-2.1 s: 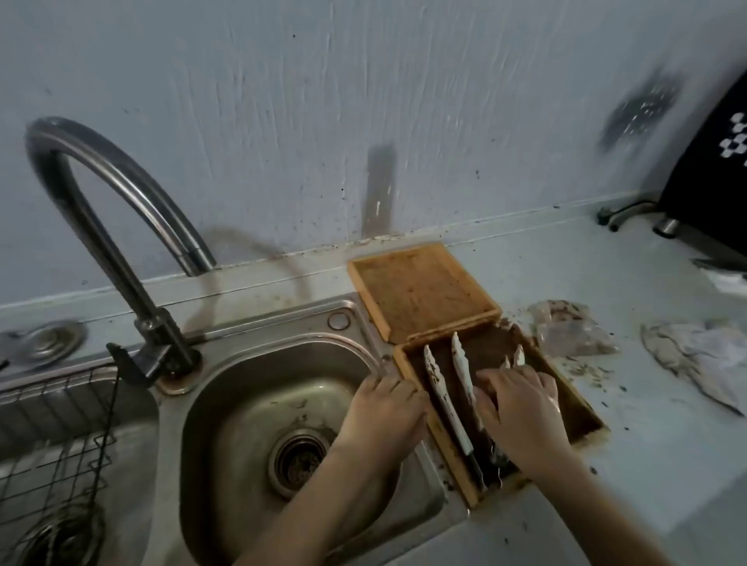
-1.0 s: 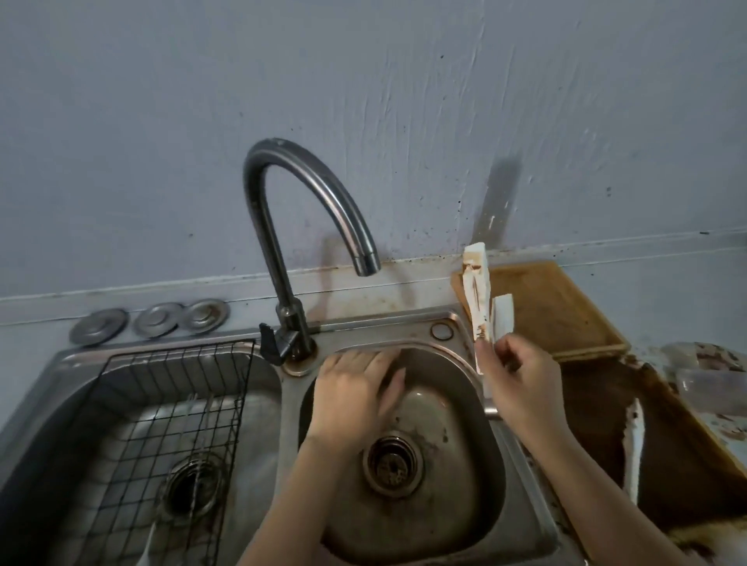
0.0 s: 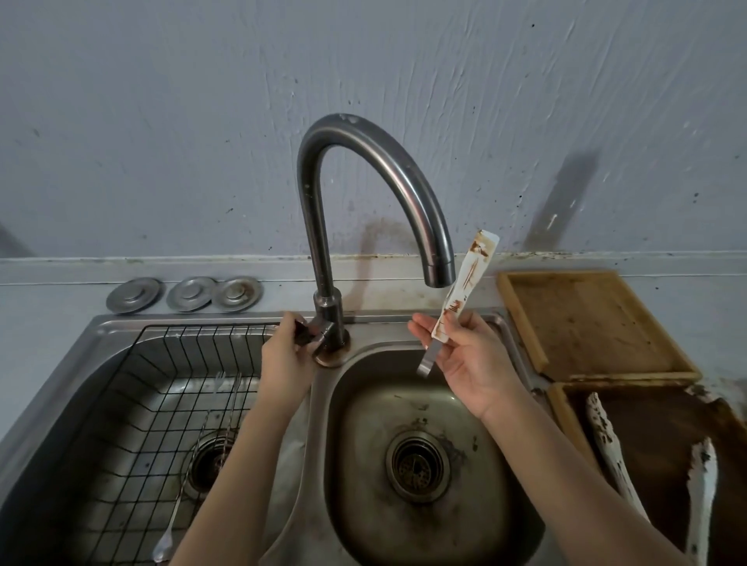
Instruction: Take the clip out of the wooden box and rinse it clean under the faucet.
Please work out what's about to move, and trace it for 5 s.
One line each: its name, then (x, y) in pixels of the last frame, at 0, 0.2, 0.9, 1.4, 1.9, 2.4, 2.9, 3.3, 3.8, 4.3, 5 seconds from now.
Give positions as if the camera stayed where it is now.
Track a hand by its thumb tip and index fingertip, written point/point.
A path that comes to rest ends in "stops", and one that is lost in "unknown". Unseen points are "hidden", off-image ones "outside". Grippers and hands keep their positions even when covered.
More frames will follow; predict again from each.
white tongs with metal hinge: (458, 300) (455, 307) (451, 309) (448, 318) (426, 333) (429, 343) (422, 356) (425, 365) (424, 339) (411, 386) (430, 399)
left hand: (311, 341)/(310, 334) (308, 344)/(312, 338) (306, 351)/(310, 338) (366, 379)/(345, 360) (394, 358)/(403, 401) (390, 391)/(407, 418) (397, 395)/(406, 433) (407, 403)/(413, 443) (368, 396)/(379, 405) (403, 376)/(416, 382) (374, 366)/(402, 380)
right hand: (438, 317)/(441, 316) (437, 321)/(440, 322) (434, 325)/(437, 328) (426, 334)/(427, 335) (397, 363)/(395, 352) (402, 366)/(386, 364) (414, 355)/(387, 375) (432, 350)/(400, 366) (430, 344)/(417, 370) (427, 390)/(437, 423) (455, 401)/(477, 435)

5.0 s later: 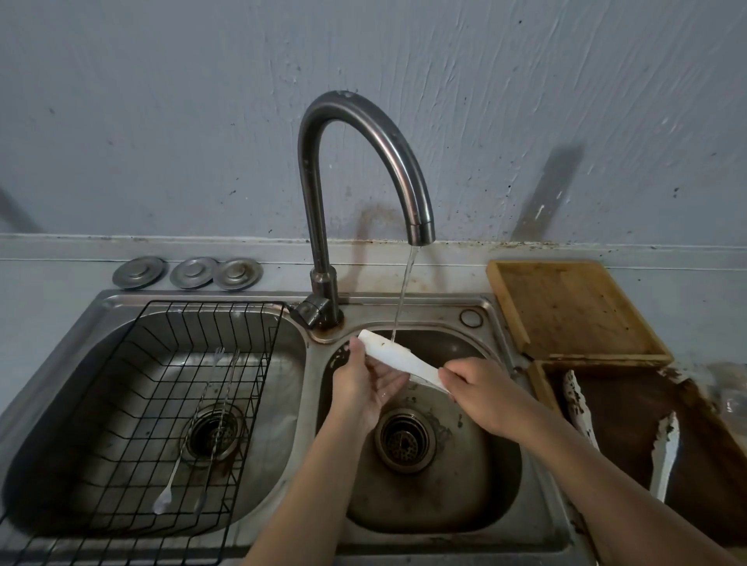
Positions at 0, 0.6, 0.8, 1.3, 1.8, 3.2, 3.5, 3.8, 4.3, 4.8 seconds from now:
white tongs with metal hinge: (416, 366) (423, 373) (424, 371) (426, 368) (427, 362) (453, 349) (458, 354) (456, 352) (437, 329) (428, 345)
left hand: (364, 337)/(390, 350) (387, 348)/(402, 368) (392, 352)/(404, 369) (411, 355)/(381, 348) (399, 348)/(374, 336) (387, 349)/(402, 344) (409, 348)/(401, 342) (414, 338)/(402, 340) (418, 333)/(413, 310) (429, 361)/(417, 336)
right hand: (438, 367)/(456, 398) (447, 376)/(467, 408) (445, 372)/(465, 401) (432, 375)/(441, 390) (433, 374)/(440, 379) (481, 352)/(477, 356) (476, 362)/(470, 359) (474, 356)/(466, 355) (423, 353)/(430, 344) (423, 358)/(444, 360)

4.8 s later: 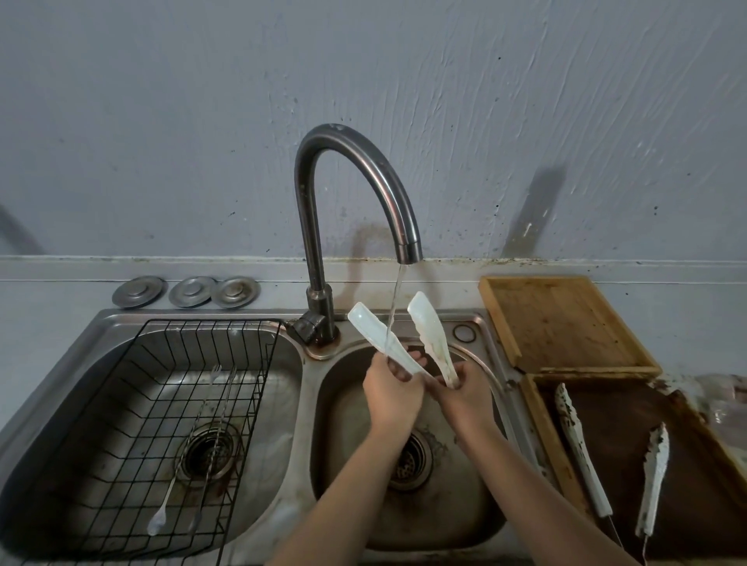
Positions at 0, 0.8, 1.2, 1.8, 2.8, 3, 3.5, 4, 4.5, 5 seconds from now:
white tongs with metal hinge: (421, 359) (427, 392) (409, 382) (388, 376) (358, 341) (358, 343) (377, 334) (425, 387) (424, 383) (403, 360)
left hand: (422, 375)/(410, 351) (387, 330)/(401, 335) (384, 339)/(392, 332) (346, 340)/(338, 327) (289, 314)/(293, 305) (295, 311)/(298, 304) (375, 320)/(368, 301) (426, 361)/(423, 365) (398, 338)/(399, 326) (353, 356)/(368, 364)
right hand: (416, 372)/(437, 374) (420, 396)/(421, 440) (422, 372)/(424, 419) (417, 375)/(413, 382) (409, 359)/(409, 339) (399, 360)/(391, 337) (387, 333)/(391, 369) (431, 368)/(441, 419) (432, 368)/(438, 416) (431, 343)/(416, 338)

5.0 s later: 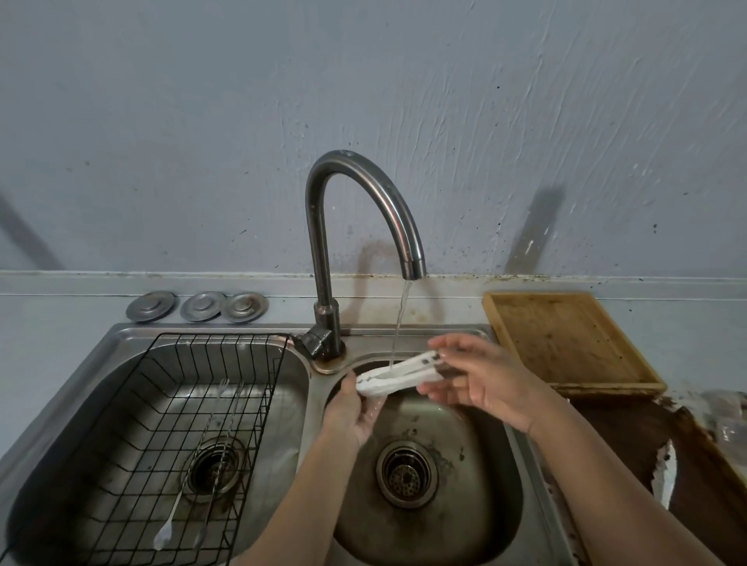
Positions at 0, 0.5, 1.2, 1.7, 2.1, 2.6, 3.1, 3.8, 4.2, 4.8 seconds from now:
white tongs with metal hinge: (409, 373) (389, 385) (374, 372) (404, 373) (411, 383) (424, 395) (413, 406) (443, 447) (528, 356) (572, 345)
left hand: (359, 370)/(374, 378) (376, 400)/(404, 403) (328, 366)/(344, 361) (326, 348)/(312, 349) (310, 342)/(304, 344) (308, 338)/(299, 333) (310, 337)/(300, 330) (312, 342)/(300, 333) (430, 366)/(417, 342) (512, 386)/(531, 347)
right hand: (436, 356)/(421, 351) (388, 343)/(387, 329) (376, 385)/(393, 352) (408, 343)/(385, 379) (414, 355)/(396, 396) (425, 367)/(414, 414) (408, 403)/(427, 420) (442, 436)/(452, 440) (515, 353)/(530, 366) (557, 350)/(581, 326)

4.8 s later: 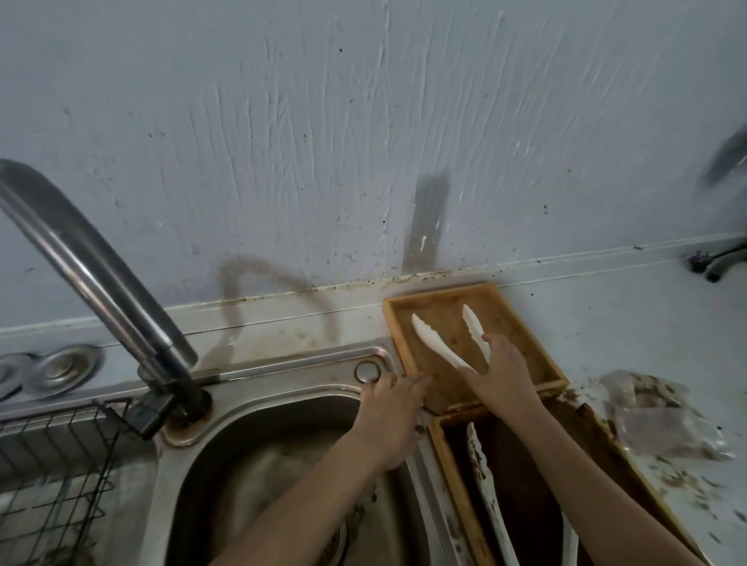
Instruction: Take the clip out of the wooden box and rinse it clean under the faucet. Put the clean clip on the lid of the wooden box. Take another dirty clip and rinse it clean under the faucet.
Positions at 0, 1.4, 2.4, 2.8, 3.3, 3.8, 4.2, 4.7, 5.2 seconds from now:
white tongs with metal hinge: (473, 357) (454, 354) stops
white tongs with metal hinge: (532, 519) (517, 485) (302, 379) (297, 382) (298, 381) (300, 380) (302, 381) (304, 383) (310, 383)
metal faucet lever handle: (138, 418) (138, 418) (129, 413) (130, 416) (129, 418) (126, 420) (124, 421) (122, 425) (116, 433)
left hand: (411, 420)/(430, 367) (405, 495)/(437, 450) (136, 409)/(126, 406) (131, 419)/(122, 422) (122, 426)/(118, 423) (122, 426)/(119, 425) (122, 428)/(117, 427) (119, 430)/(117, 429) (149, 455)/(99, 443)
right hand: (458, 366)/(481, 332) (497, 493)/(503, 524) (287, 384)/(273, 380) (281, 389)/(270, 378) (282, 390)/(273, 379) (283, 389)/(274, 377) (283, 390)/(277, 379) (285, 392)/(278, 381) (290, 391)/(286, 380)

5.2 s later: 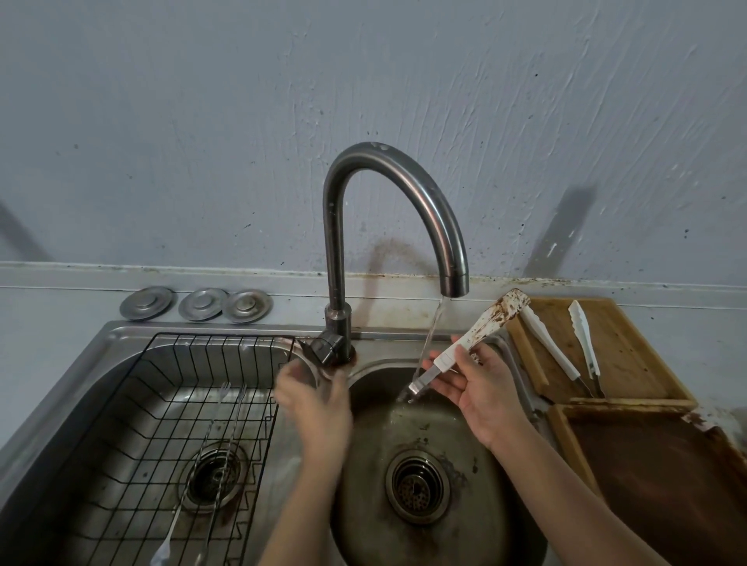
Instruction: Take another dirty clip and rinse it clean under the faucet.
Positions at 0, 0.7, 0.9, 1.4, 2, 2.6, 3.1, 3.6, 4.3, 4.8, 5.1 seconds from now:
white tongs with metal hinge: (463, 345) (465, 360) (464, 365) (437, 359) (427, 352) (437, 350) (424, 357) (410, 372) (419, 397) (415, 391) (425, 404)
left hand: (341, 373)/(307, 356) (425, 398)/(438, 425) (417, 392)/(432, 409) (426, 400)/(413, 379) (405, 401)/(408, 391) (416, 396)/(424, 399) (415, 417)/(432, 413) (440, 400)/(432, 389) (431, 393)/(443, 409) (435, 391)/(441, 400) (424, 390)/(443, 408)
right hand: (455, 346)/(446, 338) (454, 367)/(447, 354) (454, 366)/(442, 358) (439, 363)/(442, 364) (423, 359)/(425, 368) (431, 382)/(440, 369) (415, 390)/(403, 366) (435, 402)/(424, 411) (449, 396)/(453, 420) (446, 401)/(447, 410) (460, 398)/(471, 426)

